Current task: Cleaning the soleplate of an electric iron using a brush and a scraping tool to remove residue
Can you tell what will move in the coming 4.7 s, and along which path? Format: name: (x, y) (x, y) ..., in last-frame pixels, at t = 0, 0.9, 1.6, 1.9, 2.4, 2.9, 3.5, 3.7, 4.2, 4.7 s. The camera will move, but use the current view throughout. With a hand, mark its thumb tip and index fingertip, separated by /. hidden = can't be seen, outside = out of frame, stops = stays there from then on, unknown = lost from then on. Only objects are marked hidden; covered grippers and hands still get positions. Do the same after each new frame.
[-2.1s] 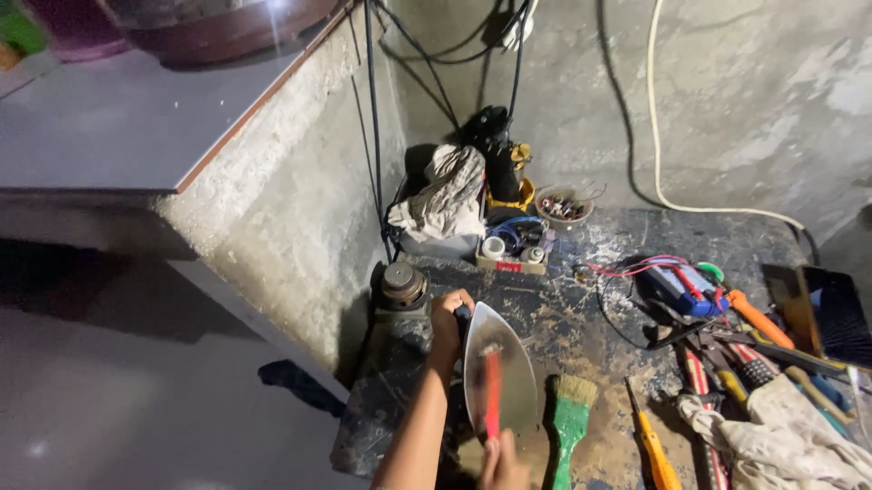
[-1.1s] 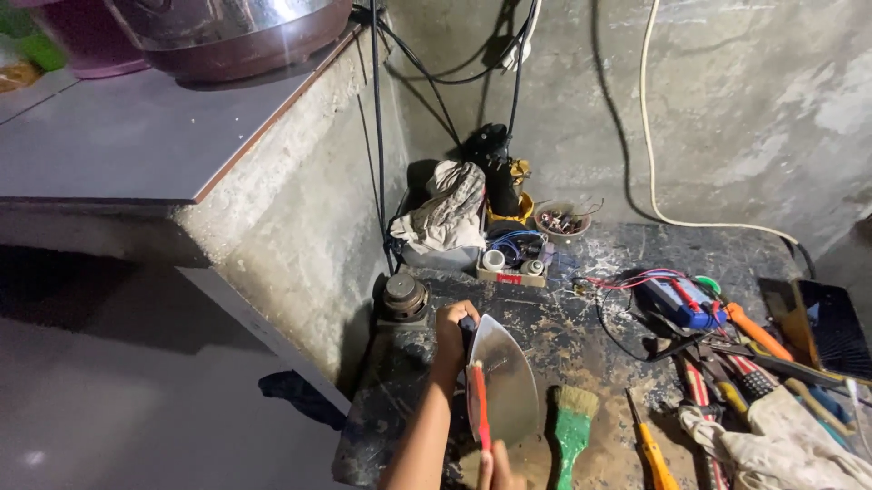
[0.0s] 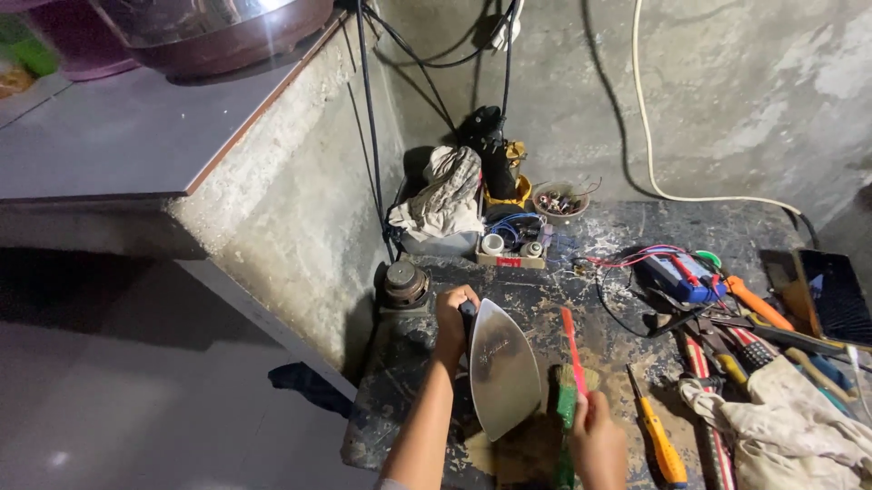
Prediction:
red toothbrush: (576, 365) (619, 392) stops
yellow-handled screwdriver: (657, 429) (593, 397) (518, 399) (515, 399) (531, 390) (533, 387) (535, 381) (509, 395) (517, 390) (539, 385)
right hand: (579, 401)/(574, 404) (601, 424)/(604, 402) (526, 422)/(531, 399) (522, 424)/(526, 399) (526, 420)/(532, 395) (531, 408)/(536, 392) (529, 412)/(536, 392) (516, 421)/(520, 402) (524, 421)/(529, 398) (532, 413)/(538, 393)

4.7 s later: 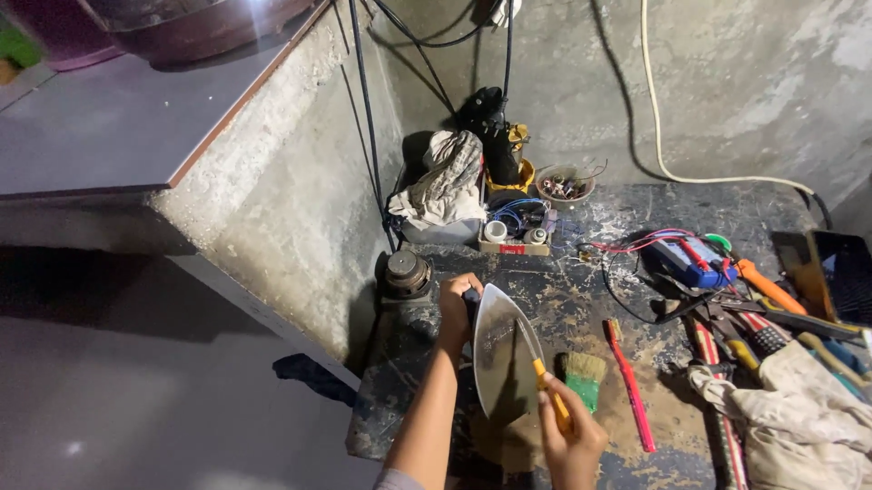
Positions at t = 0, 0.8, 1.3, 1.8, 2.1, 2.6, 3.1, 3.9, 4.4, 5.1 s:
red toothbrush: (631, 384) (631, 384) (637, 377) (642, 377) (660, 363) (636, 371) (550, 372) (507, 390) (504, 401) (624, 384)
yellow-handled screwdriver: (544, 377) (586, 385) (661, 417) stops
right hand: (537, 402)/(542, 383) (578, 408)/(580, 383) (641, 416)/(651, 397) (674, 409)/(677, 412) (677, 403)/(673, 398) (644, 405)/(637, 402) (565, 413)/(567, 380) (514, 422)/(514, 407) (512, 426)/(509, 416) (612, 464)/(575, 421)

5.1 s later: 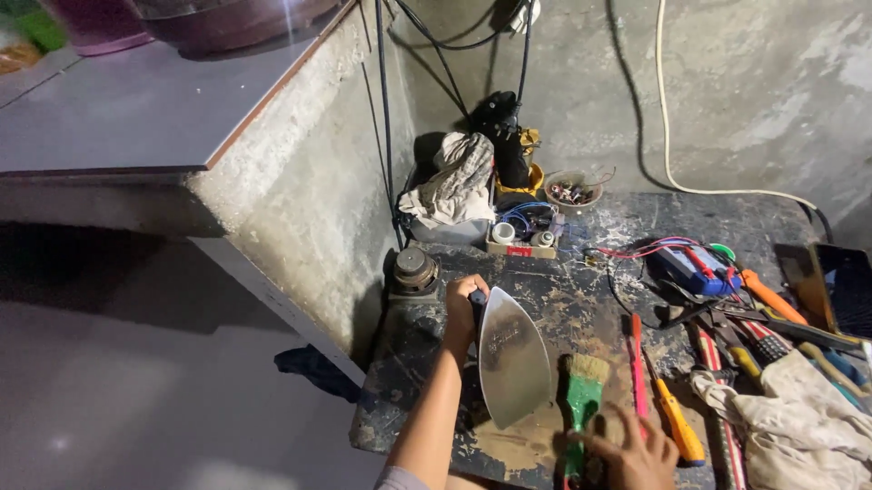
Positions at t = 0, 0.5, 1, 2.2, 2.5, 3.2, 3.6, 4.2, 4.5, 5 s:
green paintbrush: (582, 406) (611, 391) (634, 399) (551, 353) (537, 372) (565, 388) (517, 420) (546, 356) (496, 391) (512, 375)
right hand: (607, 468)/(571, 424) (608, 443)/(603, 412) (644, 404)/(618, 391) (566, 371)/(545, 350) (550, 407)/(547, 372) (552, 365)/(542, 359) (530, 445)/(524, 423) (546, 334)/(541, 340) (531, 400)/(521, 394) (550, 370)/(549, 355)

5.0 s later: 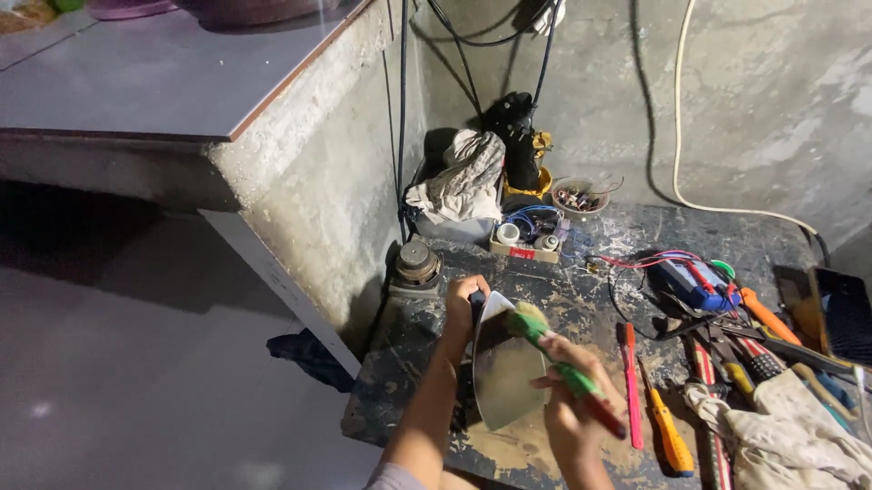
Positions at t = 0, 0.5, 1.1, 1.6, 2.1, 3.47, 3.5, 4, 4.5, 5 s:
electric iron: (507, 362) (509, 360) (513, 359) (514, 360) (512, 361) (520, 365) (522, 366) (519, 358) (511, 354) (526, 363)
green paintbrush: (564, 365) (595, 388) (600, 392) (554, 415) (548, 396) (591, 411) (606, 402) (566, 420) (556, 405) (580, 380)
left hand: (478, 287)/(488, 298) (482, 288)/(494, 300) (487, 286)/(499, 299) (487, 287)/(500, 300) (485, 287)/(497, 301) (498, 290)/(511, 308) (506, 294)/(512, 308) (495, 288)/(504, 300) (490, 284)/(495, 293) (511, 286)/(519, 299)
right hand: (555, 371)/(556, 356) (586, 414)/(592, 386) (587, 413)/(591, 396) (561, 428)/(555, 417) (554, 411)/(550, 400) (593, 427)/(593, 413) (600, 418)/(603, 403) (565, 415)/(554, 406) (534, 415)/(542, 404) (583, 405)/(575, 408)

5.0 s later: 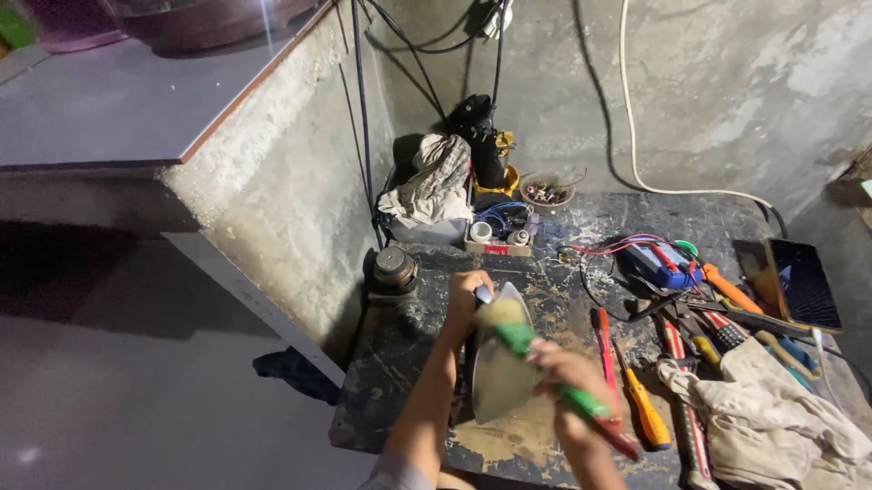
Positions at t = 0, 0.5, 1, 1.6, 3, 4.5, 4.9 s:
electric iron: (501, 357) (503, 346) (505, 341) (514, 344) (510, 364) (501, 359) (500, 347)
green paintbrush: (545, 366) (551, 379) (567, 402) (514, 455) (571, 379) (580, 369) (583, 390)
left hand: (482, 283)/(491, 295) (466, 281)/(478, 287) (478, 282)/(481, 298) (487, 286)/(486, 299) (484, 305)/(490, 312) (476, 297)/(482, 310) (457, 284)/(465, 300)
right hand: (549, 390)/(542, 393) (547, 388)/(539, 390) (560, 411)/(555, 411) (495, 470)/(494, 457) (561, 393)/(547, 373) (589, 380)/(587, 381) (589, 406)/(583, 395)

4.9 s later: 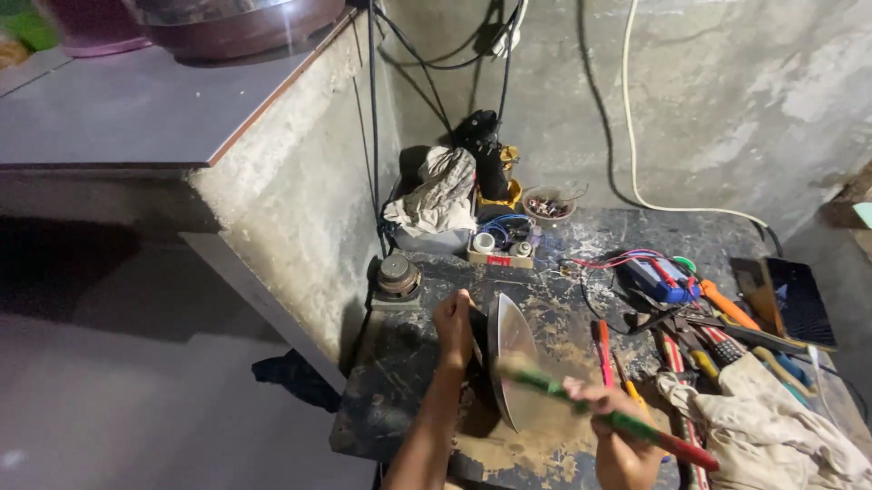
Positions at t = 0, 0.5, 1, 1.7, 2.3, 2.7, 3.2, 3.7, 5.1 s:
electric iron: (504, 361) (482, 359) (457, 368) (441, 397) (452, 396) (456, 399) (508, 340) (535, 350) (527, 333)
green paintbrush: (589, 406) (553, 428) (521, 409) (532, 374) (559, 404) (559, 413) (679, 432) (615, 346) (593, 374)
left hand: (462, 297)/(470, 313) (441, 299)/(434, 317) (431, 317)/(431, 330) (424, 319)/(426, 334) (448, 318)/(449, 337) (449, 315)/(451, 334) (483, 291)/(481, 301) (515, 293)/(509, 298) (496, 286)/(494, 300)
right hand: (594, 422)/(589, 410) (543, 442)/(537, 436) (514, 432)/(511, 416) (532, 374)/(533, 381) (556, 398)/(560, 408) (561, 408)/(558, 405) (705, 444)/(714, 439) (609, 353)/(619, 350) (580, 375)/(584, 379)

